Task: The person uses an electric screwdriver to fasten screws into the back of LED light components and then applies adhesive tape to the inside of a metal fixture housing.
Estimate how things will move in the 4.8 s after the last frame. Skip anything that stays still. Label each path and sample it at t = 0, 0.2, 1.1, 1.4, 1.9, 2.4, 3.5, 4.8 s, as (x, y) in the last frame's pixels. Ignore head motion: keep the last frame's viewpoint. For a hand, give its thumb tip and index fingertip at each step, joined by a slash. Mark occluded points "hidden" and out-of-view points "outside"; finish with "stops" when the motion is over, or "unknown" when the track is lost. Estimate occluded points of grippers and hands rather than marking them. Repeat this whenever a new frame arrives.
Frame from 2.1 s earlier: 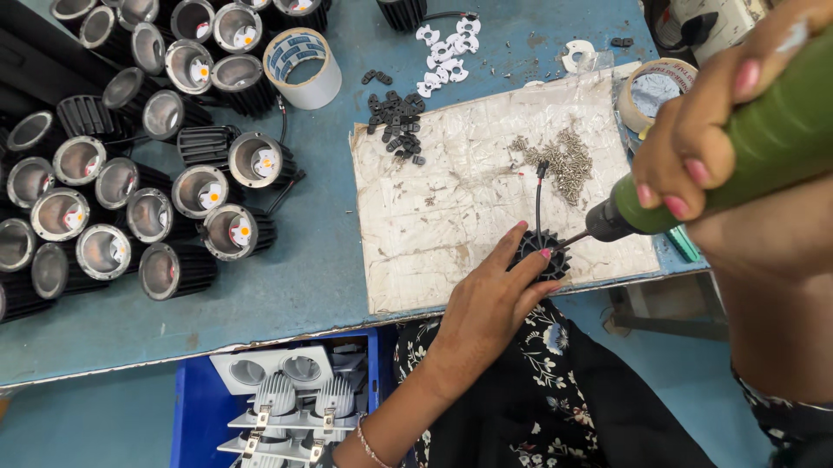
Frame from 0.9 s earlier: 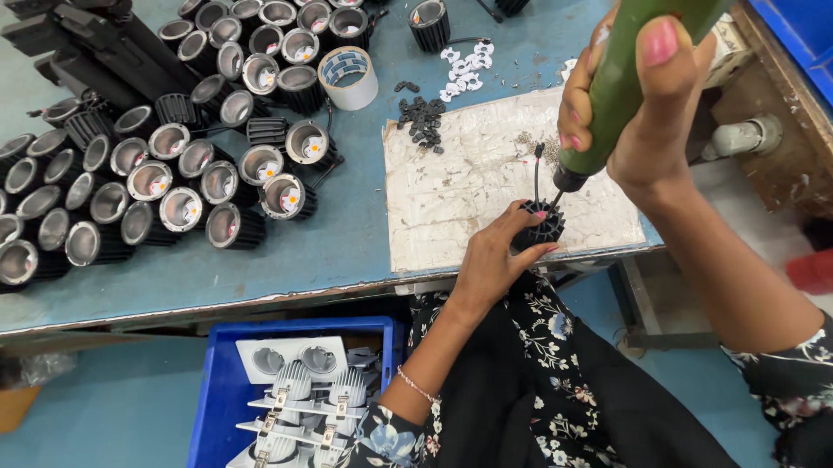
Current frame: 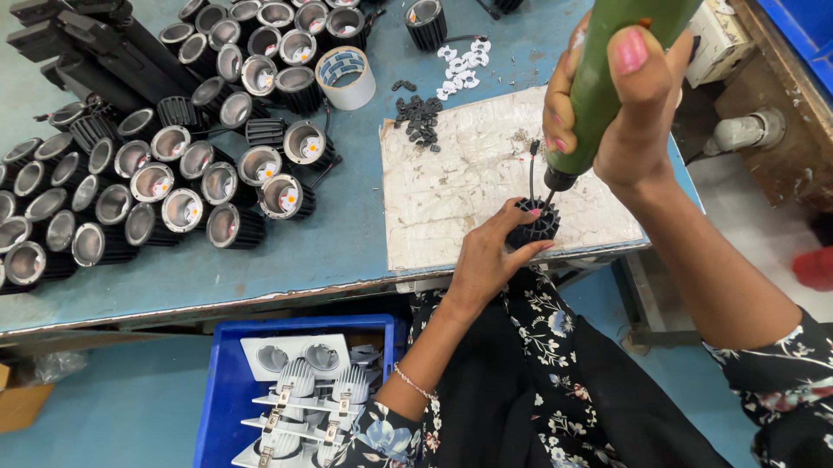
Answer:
green electric screwdriver: (609, 75) (598, 77) (609, 77) (605, 78) (597, 73) (583, 75) (620, 69) (623, 68)
left hand: (548, 245)/(531, 213) (548, 245)/(531, 213) (550, 243)/(503, 187) (551, 242)/(503, 192) (550, 244)/(516, 192) stops
right hand: (623, 47)/(582, 73) (623, 39)/(579, 68) (681, 11)/(597, 65) (672, 27)/(589, 64) (544, 41)/(567, 84) (526, 55)/(551, 85) (566, 65)/(582, 76) (579, 81)/(637, 18)

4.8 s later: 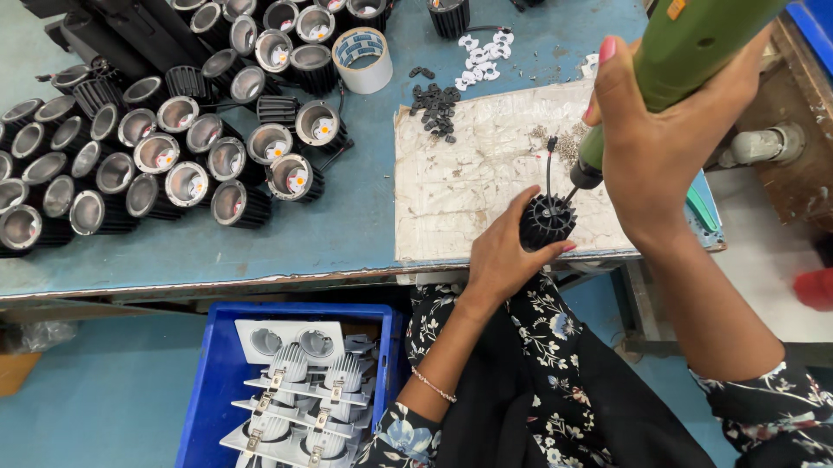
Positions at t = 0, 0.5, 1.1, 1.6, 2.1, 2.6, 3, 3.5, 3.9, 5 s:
green electric screwdriver: (664, 68) (672, 63) outside (705, 33) (670, 69) (665, 60) (665, 61) (703, 62) (669, 88) (634, 73)
right hand: (616, 78)/(684, 16) (618, 67)/(688, 17) (636, 64)/(669, 8) (720, 57)/(658, 46) (725, 43)/(661, 48) (716, 36)/(645, 60) (721, 21)/(634, 68) outside/(686, 47) (777, 43)/(660, 60) (580, 51)/(611, 58)

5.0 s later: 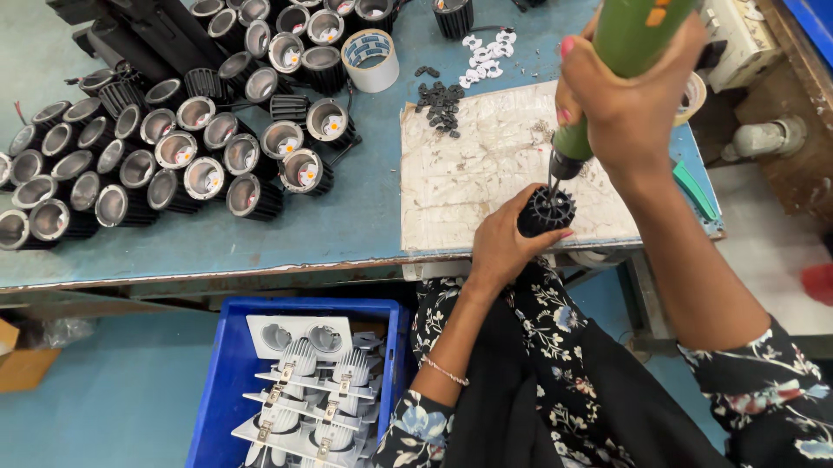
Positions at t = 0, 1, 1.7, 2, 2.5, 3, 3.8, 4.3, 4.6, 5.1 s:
green electric screwdriver: (618, 58) (797, 56) (684, 85) (670, 92) (663, 93) (649, 73) (670, 95) (676, 84) (737, 30) outside
black finned light housing with cable: (547, 212) (544, 222) (550, 220) (548, 218) (547, 218) (546, 216) (546, 225) (503, 235) (366, 191) (355, 166)
left hand: (570, 235)/(544, 190) (559, 226)/(539, 194) (575, 244)/(546, 195) (574, 241)/(546, 194) (574, 242)/(545, 194) (573, 242)/(544, 193) (571, 243)/(543, 196) (534, 241)/(497, 195) (384, 206)/(375, 162) (375, 183)/(380, 167)
right hand: (567, 39)/(596, 45) outside/(805, 28) (673, 13)/(693, 21) (685, 20)/(681, 63) (682, 39)/(676, 101) (637, 87)/(636, 54) (650, 32)/(660, 47) outside/(693, 35) (797, 6)/outside (559, 186)/(576, 165)

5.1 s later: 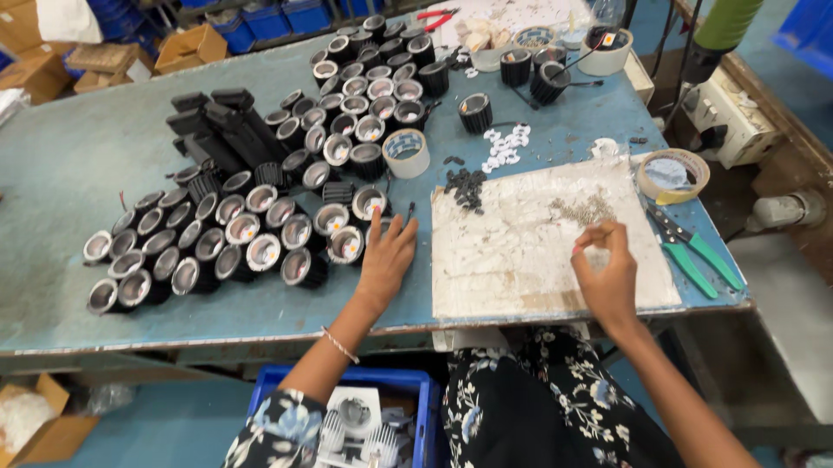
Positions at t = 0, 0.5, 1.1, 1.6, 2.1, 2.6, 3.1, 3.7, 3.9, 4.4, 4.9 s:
black finned light housing with silver rim: (476, 113) (476, 113) (484, 59) (535, 283) (565, 331) (578, 337) (578, 323) (578, 315) (574, 301) (558, 273) (562, 282)
small white square LED chip: hidden hidden hidden hidden hidden (579, 352) (581, 344) (592, 310) (588, 296) (567, 260) (569, 268)
left hand: (405, 249)/(410, 234) (486, 131)/(440, 105) (495, 69)/(460, 51) (550, 316)/(503, 250) (591, 362)/(551, 299) (610, 356)/(553, 299) (608, 345)/(562, 292) (607, 345)/(555, 290) (602, 331)/(555, 275) (582, 302)/(540, 257) (567, 296)/(539, 261)
right hand: (576, 249)/(590, 230) (575, 252)/(584, 240) (581, 250)/(588, 243) (565, 327)/(550, 303) (591, 340)/(588, 316) (591, 371)/(586, 340) (595, 364)/(590, 342) (592, 313)/(586, 311) (590, 300)/(585, 300) (576, 264)/(572, 262) (578, 274)/(577, 273)

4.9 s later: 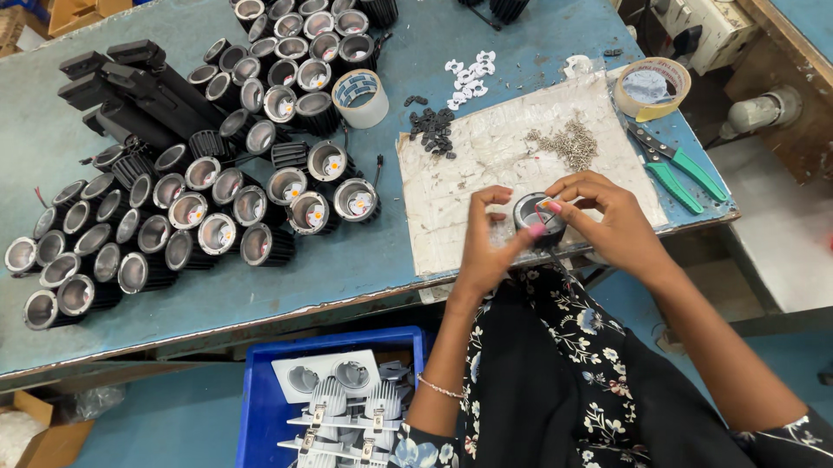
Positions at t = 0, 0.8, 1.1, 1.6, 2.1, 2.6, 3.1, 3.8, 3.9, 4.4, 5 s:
left hand: (544, 234)/(513, 201) (529, 218)/(529, 209) (528, 221)/(532, 214) (538, 228)/(537, 220) (533, 224)/(534, 216) stops
right hand: (553, 209)/(553, 208) (551, 221)/(548, 205) (550, 222)/(550, 207) (553, 217)/(550, 204) (574, 169)/(571, 162) (481, 144)/(473, 141) (646, 84)/(647, 81) (670, 67)/(672, 71) (676, 72)/(669, 74) (683, 64)/(682, 64) (682, 71)/(688, 69)

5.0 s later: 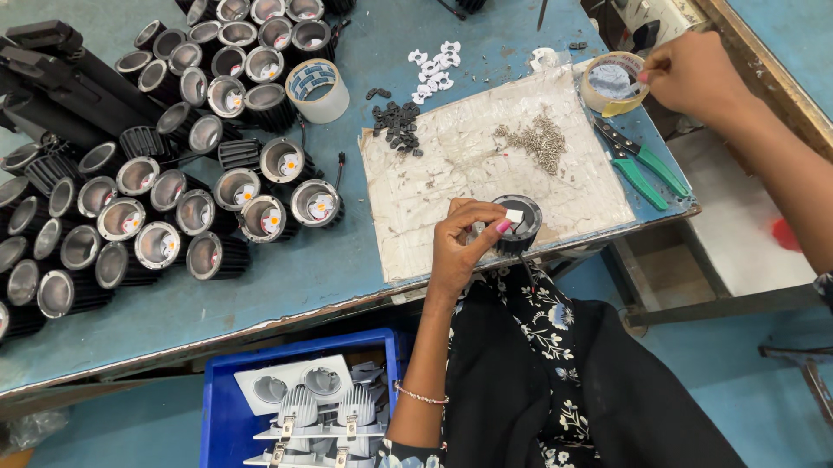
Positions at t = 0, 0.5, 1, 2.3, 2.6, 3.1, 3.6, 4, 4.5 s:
thin paste applicator strip: (631, 87) (631, 80) (634, 73) (544, 212) (543, 216) (536, 225) (538, 212) (539, 225) (536, 234)
right hand: (643, 76)/(648, 74) (647, 69)/(648, 73) (651, 67)/(653, 71) (565, 209)/(560, 216) (564, 220)/(557, 210) (564, 241)/(551, 225) (562, 212)/(556, 200) (567, 238)/(552, 227) (564, 245)/(557, 237)

